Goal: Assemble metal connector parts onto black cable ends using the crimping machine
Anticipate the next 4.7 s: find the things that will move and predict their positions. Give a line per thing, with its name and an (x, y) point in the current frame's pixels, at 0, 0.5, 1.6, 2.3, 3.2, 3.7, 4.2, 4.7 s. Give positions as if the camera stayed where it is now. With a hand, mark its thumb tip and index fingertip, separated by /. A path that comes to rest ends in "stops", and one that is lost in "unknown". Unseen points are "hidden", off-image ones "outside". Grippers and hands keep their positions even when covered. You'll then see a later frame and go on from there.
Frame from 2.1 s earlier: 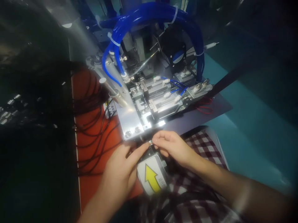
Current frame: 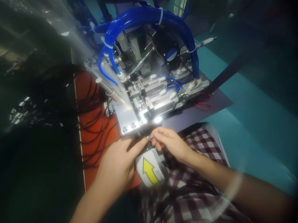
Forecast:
black cable with metal connector: (148, 139) (144, 141) (129, 152) (126, 154) (126, 153) (124, 154) (121, 156) (123, 154)
left hand: (132, 150)/(146, 139) (128, 151)/(141, 143) (110, 164)/(124, 155) (110, 165)/(123, 156) (104, 167)/(118, 160) (105, 167)/(117, 159) (100, 169)/(114, 162) (100, 170)/(112, 162)
right hand: (153, 133)/(153, 139) (148, 136)/(152, 140) (151, 139)/(151, 140) (140, 158)/(139, 149) (149, 133)/(157, 142) (149, 150)/(146, 143) (149, 149)/(145, 143) (153, 131)/(156, 143)

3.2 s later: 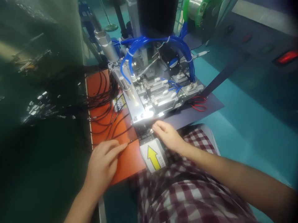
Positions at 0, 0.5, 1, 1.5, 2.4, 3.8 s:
black cable with metal connector: (133, 141) (132, 142) (129, 143) (131, 142) (131, 141) (122, 131)
left hand: (114, 152)/(126, 147) (115, 152)/(125, 147) (110, 154)/(122, 150) (110, 156)/(120, 150) (113, 153)/(122, 148) (105, 140)/(118, 134)
right hand: (153, 126)/(159, 134) (154, 138)/(150, 134) (154, 138)/(149, 134) (156, 124)/(159, 135) (164, 138)/(155, 127) (175, 168)/(168, 164)

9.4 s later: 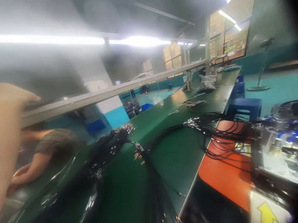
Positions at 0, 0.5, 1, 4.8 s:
bundle of black cables: (153, 177) (148, 152) (144, 129) outside

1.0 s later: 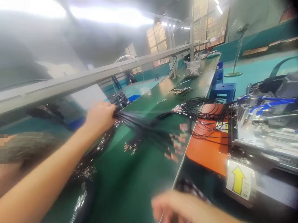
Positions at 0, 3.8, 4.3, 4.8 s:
bundle of black cables: (130, 120) (215, 196) stops
left hand: (117, 115)/(116, 113) (204, 150)/(196, 155) (206, 151)/(198, 158) (201, 146)/(198, 153)

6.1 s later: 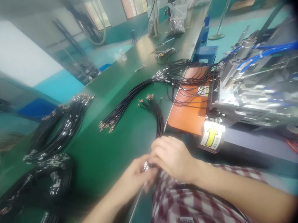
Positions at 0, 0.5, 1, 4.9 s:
bundle of black cables: (159, 130) (165, 158) (160, 145) (89, 164)
left hand: (159, 168)/(158, 170) (160, 159)/(168, 175) (168, 173)/(177, 167) (44, 140)/(43, 158)
right hand: (151, 157)/(156, 160) (152, 149)/(154, 153) (163, 149)/(163, 159) unknown

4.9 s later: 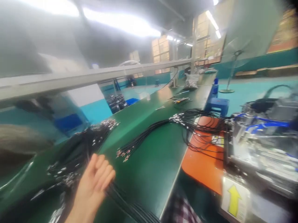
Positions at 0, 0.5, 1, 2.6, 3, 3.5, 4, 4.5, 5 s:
bundle of black cables: (109, 189) (148, 145) (170, 119) (167, 131) (171, 128) (174, 131) stops
single black cable with stripped end: hidden hidden hidden hidden hidden hidden (223, 192) (220, 179) (226, 178)

